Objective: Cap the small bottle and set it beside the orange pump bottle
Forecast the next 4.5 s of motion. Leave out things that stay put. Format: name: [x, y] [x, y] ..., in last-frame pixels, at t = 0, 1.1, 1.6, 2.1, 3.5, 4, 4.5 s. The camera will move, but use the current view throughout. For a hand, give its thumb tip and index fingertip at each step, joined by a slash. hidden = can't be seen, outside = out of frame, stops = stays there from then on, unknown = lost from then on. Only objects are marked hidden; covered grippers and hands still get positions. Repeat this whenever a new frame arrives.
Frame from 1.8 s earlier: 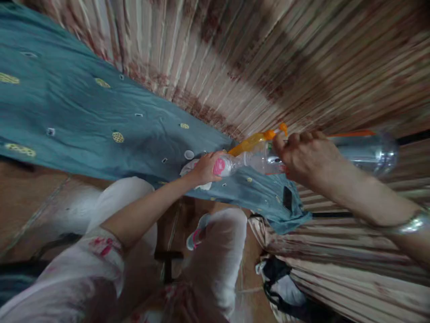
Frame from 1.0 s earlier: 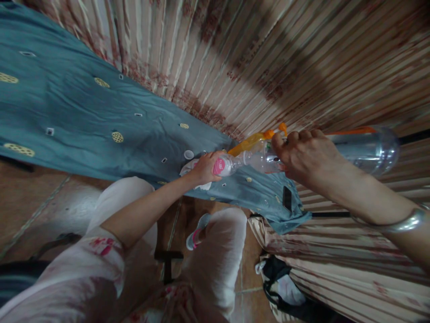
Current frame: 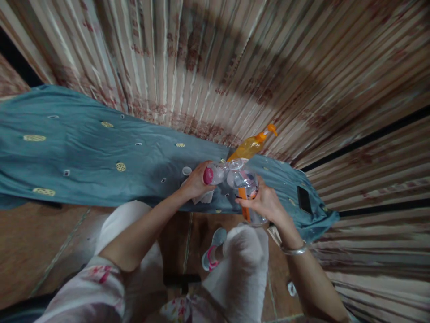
large clear bottle with orange label: [249, 193] [158, 136] [149, 155] [161, 156] stops
small bottle with pink label: [212, 176] hidden [211, 171] [211, 172] [203, 165] [207, 160] [206, 163]
white tissue: [204, 196] [204, 196] [204, 196] [204, 196] [204, 196] [196, 191] [195, 192]
right hand: [237, 198]/[247, 178] [133, 142]/[162, 125] [135, 160]/[150, 145] [145, 169]/[170, 141] [219, 202]/[230, 186] [211, 162]/[197, 164] [214, 170]/[200, 174]

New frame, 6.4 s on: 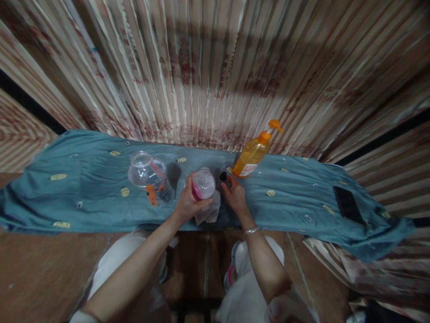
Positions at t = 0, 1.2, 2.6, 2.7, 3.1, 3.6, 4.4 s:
black bottle cap: [224, 177] [212, 168] [211, 171] stops
right hand: [222, 182]/[225, 175] [209, 177]/[205, 168] [202, 179]/[215, 175] [202, 180]/[211, 172] [206, 179]/[215, 174] stops

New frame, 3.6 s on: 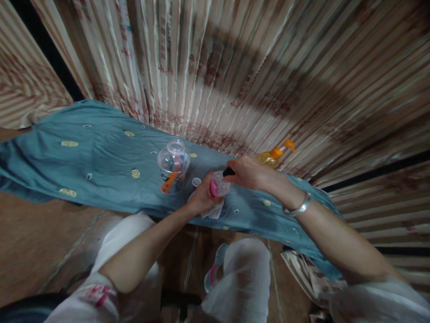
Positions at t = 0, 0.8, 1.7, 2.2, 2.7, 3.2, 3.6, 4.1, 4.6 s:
right hand: [225, 178]/[229, 174] [225, 178]/[229, 174] [227, 179]/[227, 171] [228, 179]/[228, 172] [225, 178]/[227, 169] [226, 177]/[230, 172] [224, 176]/[231, 174] [233, 178]/[232, 171] [217, 198]/[217, 195]

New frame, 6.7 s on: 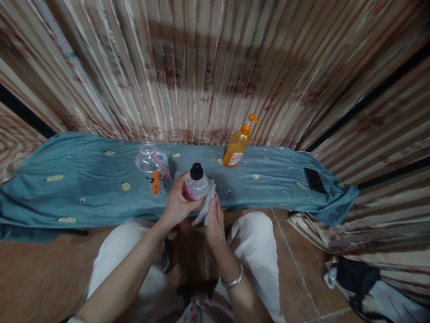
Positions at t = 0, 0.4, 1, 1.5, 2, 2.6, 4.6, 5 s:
small bottle with pink label: [196, 189] [202, 192] [200, 189] [197, 194] [203, 207] [192, 208] [238, 161] [239, 162]
black bottle cap: [196, 171] [206, 178] [197, 161] [194, 169] [206, 176] [179, 176] [246, 144] [247, 146]
white tissue: [206, 205] [206, 211] [196, 222] [209, 214] [219, 226] [202, 241] [240, 201] [243, 189]
left hand: [205, 199]/[194, 174] [209, 205]/[202, 178] [207, 198]/[195, 172] [208, 200]/[196, 183] [212, 213]/[195, 191] [199, 210]/[174, 189] [244, 165]/[236, 151] [245, 165]/[237, 152]
right hand: [210, 199]/[208, 187] [210, 181]/[201, 185] [209, 190]/[197, 192] [212, 194]/[204, 192] [219, 192]/[204, 206] [212, 205]/[203, 208] [245, 187]/[236, 188] [249, 173]/[241, 174]

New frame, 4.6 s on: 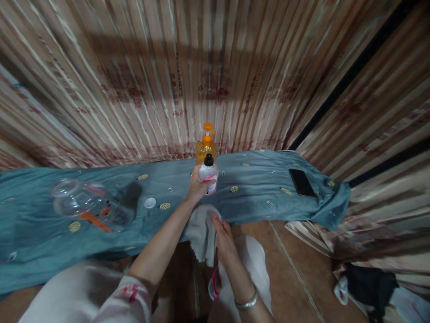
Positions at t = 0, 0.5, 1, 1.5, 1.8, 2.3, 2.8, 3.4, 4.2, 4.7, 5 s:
large clear bottle with orange label: [94, 206] [94, 206] [94, 206] [94, 206] [94, 206] [94, 212] [104, 207] [105, 285] outside outside outside
white bottle cap: [150, 203] [150, 203] [150, 203] [150, 203] [150, 203] [147, 207] [120, 190] [103, 305] outside outside [168, 320]
white tissue: [204, 232] [207, 217] [207, 219] [182, 215] [168, 212] [173, 221] stops
left hand: [215, 181]/[205, 166] [217, 181]/[207, 167] [212, 185]/[201, 171] [168, 220]/[162, 208] [141, 240]/[135, 225] [117, 225]/[61, 209] [120, 215]/[94, 198] [117, 295]/[109, 260] outside/[145, 303] outside/[149, 300] outside/[149, 301]
right hand: [213, 210]/[208, 211] [216, 193]/[211, 194] [215, 196]/[211, 197] unknown

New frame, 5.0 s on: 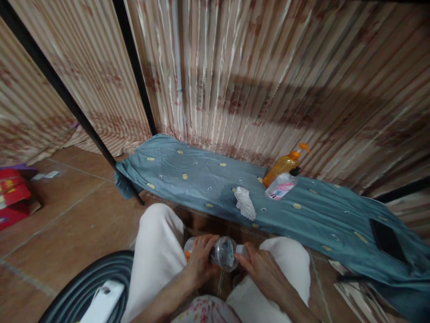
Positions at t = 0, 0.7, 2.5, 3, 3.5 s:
large clear bottle with orange label: [212, 252] [212, 251] [216, 221] [222, 203] [230, 199]
white bottle cap: [241, 252] [238, 250] [224, 207] [228, 186] hidden
white tissue: [245, 203] [245, 203] [241, 194] [247, 194] [242, 173]
left hand: [212, 267]/[219, 238] [210, 266]/[218, 239] [218, 231]/[211, 210] [228, 214]/[219, 194] [237, 209]/[229, 190]
right hand: [238, 253]/[240, 257] [232, 250]/[234, 250] [240, 202]/[238, 192] [249, 189]/[246, 183] [245, 180]/[238, 172]

